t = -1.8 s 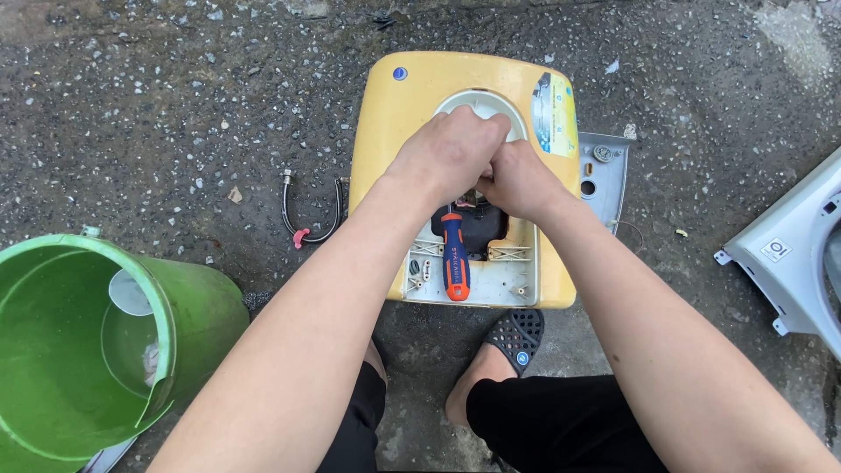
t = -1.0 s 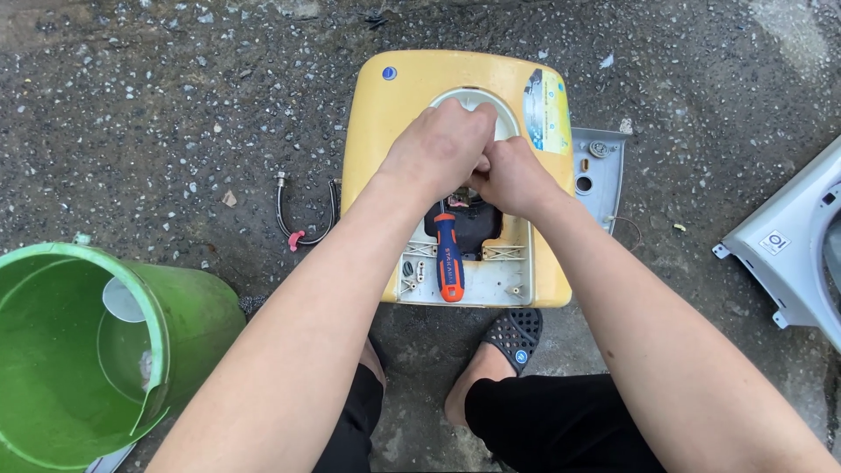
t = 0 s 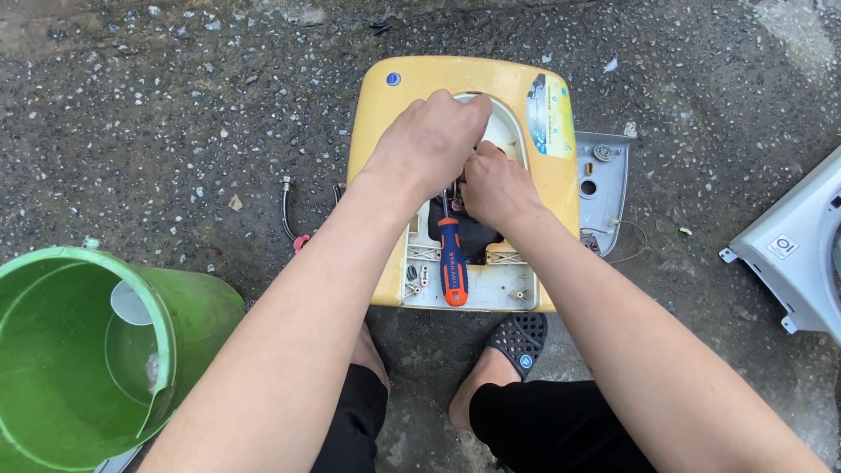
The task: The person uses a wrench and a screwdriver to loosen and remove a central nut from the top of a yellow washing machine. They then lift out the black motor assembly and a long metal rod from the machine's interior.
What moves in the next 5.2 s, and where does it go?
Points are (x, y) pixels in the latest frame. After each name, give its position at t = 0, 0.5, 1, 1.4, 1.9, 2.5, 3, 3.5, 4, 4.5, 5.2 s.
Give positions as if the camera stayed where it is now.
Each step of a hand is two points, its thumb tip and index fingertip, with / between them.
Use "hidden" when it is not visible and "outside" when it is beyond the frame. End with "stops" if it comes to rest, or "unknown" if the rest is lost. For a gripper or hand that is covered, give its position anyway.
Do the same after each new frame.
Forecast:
left hand: (458, 147)/(466, 134) (466, 155)/(465, 138) (474, 170)/(473, 160) (478, 179)/(479, 164) (470, 147)/(467, 129) (468, 164)/(463, 144) (481, 177)/(480, 165) (486, 168)/(480, 146) (464, 143)/(465, 122) (466, 163)/(467, 146) (475, 165)/(482, 163)
right hand: (463, 183)/(472, 178) (484, 221)/(477, 193) (476, 190)/(488, 179) (479, 180)/(491, 188) (482, 190)/(473, 177) (474, 192)/(478, 188) (476, 188)/(485, 183) (480, 188)/(493, 189) (485, 220)/(468, 188) (486, 219)/(472, 192) (496, 212)/(504, 199)

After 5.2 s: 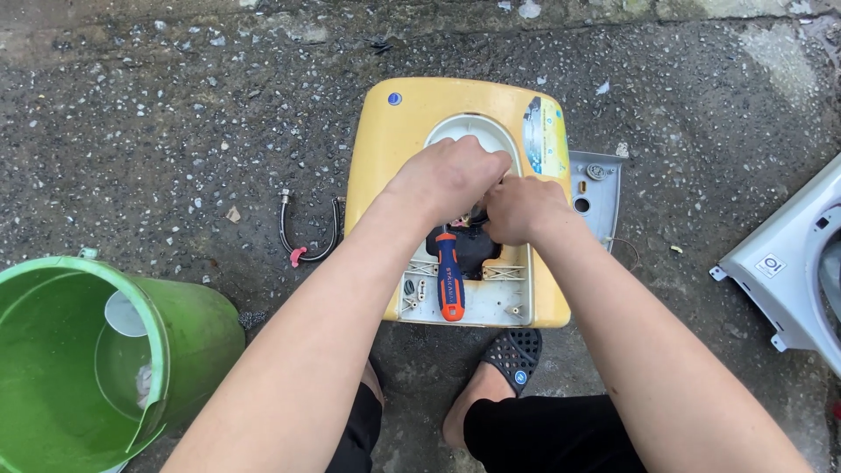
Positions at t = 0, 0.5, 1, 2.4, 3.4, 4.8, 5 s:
left hand: (476, 180)/(482, 178) (472, 185)/(481, 181) (480, 191)/(478, 176) (475, 193)/(473, 184) (474, 187)/(478, 171) (489, 161)/(490, 142) (471, 143)/(470, 125)
right hand: (495, 225)/(503, 213) (507, 226)/(500, 223) (500, 232)/(493, 220) (500, 238)/(501, 207) (495, 247)/(490, 214) (489, 232)/(491, 215) (484, 197)/(476, 188)

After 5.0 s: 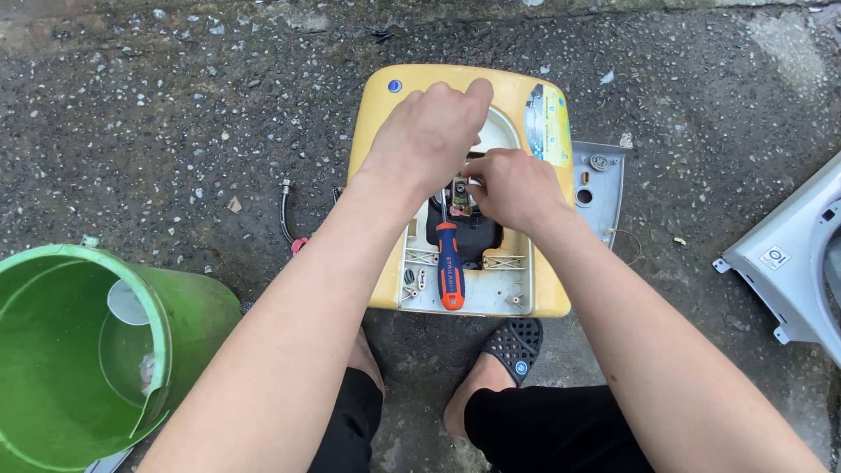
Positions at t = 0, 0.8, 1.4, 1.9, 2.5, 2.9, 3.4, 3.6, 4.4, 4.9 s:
small silver wrench: hidden hidden hidden hidden hidden hidden hidden (498, 146) (489, 159) (492, 196)
small metal clamp bracket: (460, 193) (457, 194) (456, 193) (462, 193) (457, 194) (462, 190) (593, 185) (582, 239) (568, 220) hidden
left hand: (467, 133)/(466, 114) (456, 131)/(457, 116) (456, 125)/(457, 114) (455, 139)/(458, 120) (454, 145)/(458, 125) (459, 152)/(460, 132) (480, 155)/(475, 152) (482, 160)/(479, 156) (478, 174)/(476, 166) (532, 204)/(521, 198)
right hand: (482, 189)/(474, 180) (481, 188)/(483, 195) (480, 197)/(476, 191) (488, 183)/(490, 176) (473, 196)/(474, 197) (455, 199)/(459, 194) (584, 197)/(590, 199) (583, 238)/(587, 238) (572, 220)/(595, 220) (543, 222)/(542, 152)

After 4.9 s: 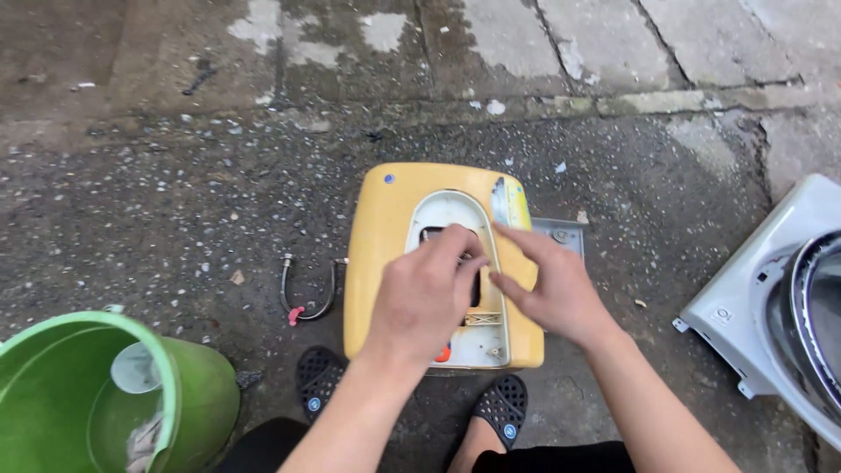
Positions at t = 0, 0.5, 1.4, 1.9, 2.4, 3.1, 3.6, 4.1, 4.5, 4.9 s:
blue and orange screwdriver: (443, 352) (443, 352) (439, 339) (454, 280) (352, 315) (276, 341) stops
small silver wrench: (459, 261) (461, 295) (498, 254) (511, 222) (543, 259) (539, 272) (561, 348) (565, 354) (558, 312) (544, 288)
yellow appliance body: (443, 265) (443, 265) (443, 265) (443, 265) (443, 265) (437, 282) (454, 328) (461, 327) (449, 312) (444, 296)
left hand: (485, 263)/(475, 258) (451, 317)/(438, 266) (466, 341)/(447, 327) (444, 325)/(458, 306) (287, 394)/(280, 376) (371, 280)/(354, 259) (400, 411)/(391, 352) (404, 418)/(396, 362) (392, 391)/(383, 336) (391, 357)/(390, 303)
right hand: (502, 282)/(496, 228) (488, 317)/(482, 321) (494, 264)/(507, 289) (496, 236)/(489, 238) (525, 272)/(545, 282) (487, 281)/(537, 289) (509, 370)/(565, 356) (513, 375)/(571, 348) (502, 328)/(563, 337) (498, 310)/(546, 308)

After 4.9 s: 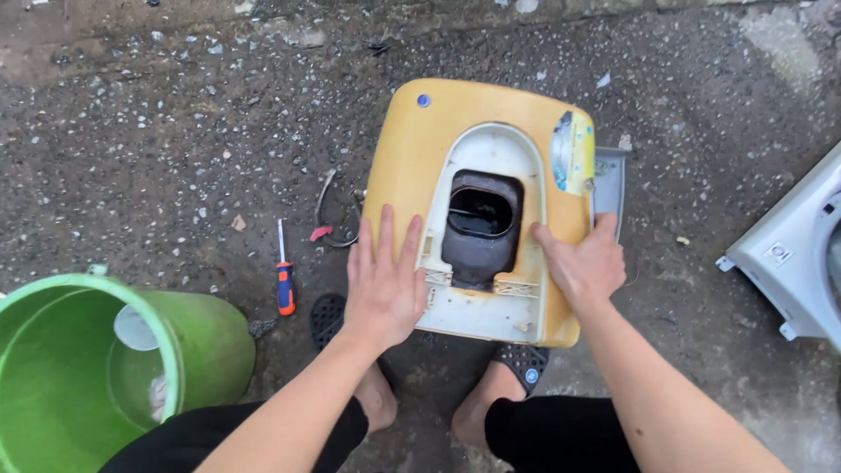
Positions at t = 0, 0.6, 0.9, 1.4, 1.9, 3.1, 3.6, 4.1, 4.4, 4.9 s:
small silver wrench: (590, 206) (582, 190) (540, 186) (539, 181) (536, 205) (492, 192) (488, 194) (488, 185) (489, 187) (486, 165)
yellow appliance body: (478, 213) (474, 204) (472, 197) (475, 195) (462, 206) (471, 213) stops
left hand: (419, 275)/(418, 219) (481, 219)/(473, 231) (478, 230)/(464, 216) (479, 220)/(472, 219) (473, 207)/(469, 214) (466, 191)/(459, 192) (461, 191)/(457, 193) (461, 202)/(460, 193) (462, 213)/(456, 187) (470, 188)/(466, 178)
right hand: (536, 229)/(588, 228) (537, 219)/(580, 208) (529, 216)/(558, 179) (531, 215)/(558, 171) (531, 229)/(556, 190) (496, 229)/(502, 203) (494, 219)/(501, 200) (487, 218)/(488, 195) (494, 226)/(498, 202) (489, 194)/(482, 169)

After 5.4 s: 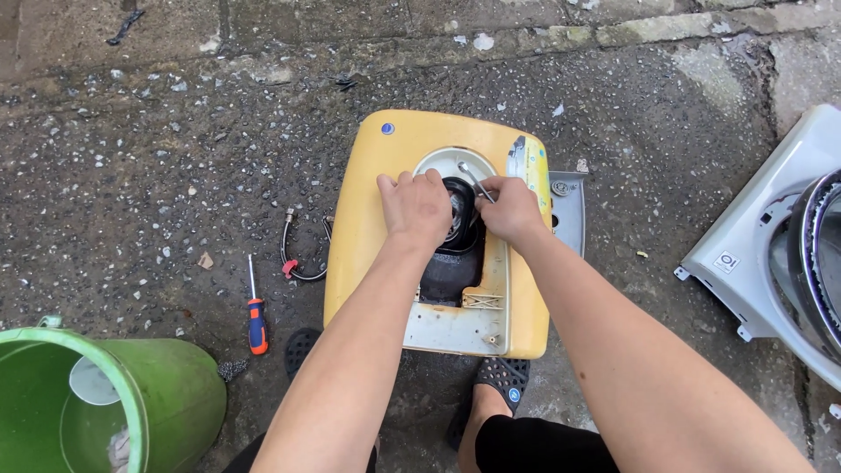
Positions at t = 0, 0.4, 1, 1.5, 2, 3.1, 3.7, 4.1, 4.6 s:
small silver wrench: (478, 184) (478, 177) (472, 181) (472, 191) (480, 233) (630, 208) (492, 168) (492, 160) (488, 180)
black rubber gasket ring: (457, 210) (459, 211) (458, 213) (449, 221) (472, 277) (582, 254) (592, 262) stops
metal flange assembly with rod: (448, 221) (450, 222) (446, 220) (445, 217) (447, 215) (434, 214) (450, 210) (455, 193) (441, 235)
left hand: (433, 193)/(428, 190) (432, 189)/(429, 192) (436, 191)/(428, 191) (444, 198)/(435, 199) (453, 203)/(432, 183) (430, 198)/(411, 183) (450, 193)/(427, 185) (455, 166)/(438, 183) (429, 205)/(422, 217)
right hand: (482, 204)/(478, 191) (477, 198)/(472, 186) (466, 211)/(472, 197) (456, 230)/(462, 214) (483, 281)/(485, 264) (609, 211)/(613, 217) (477, 213)/(490, 204) (469, 188)/(487, 193) (455, 231)/(486, 225)

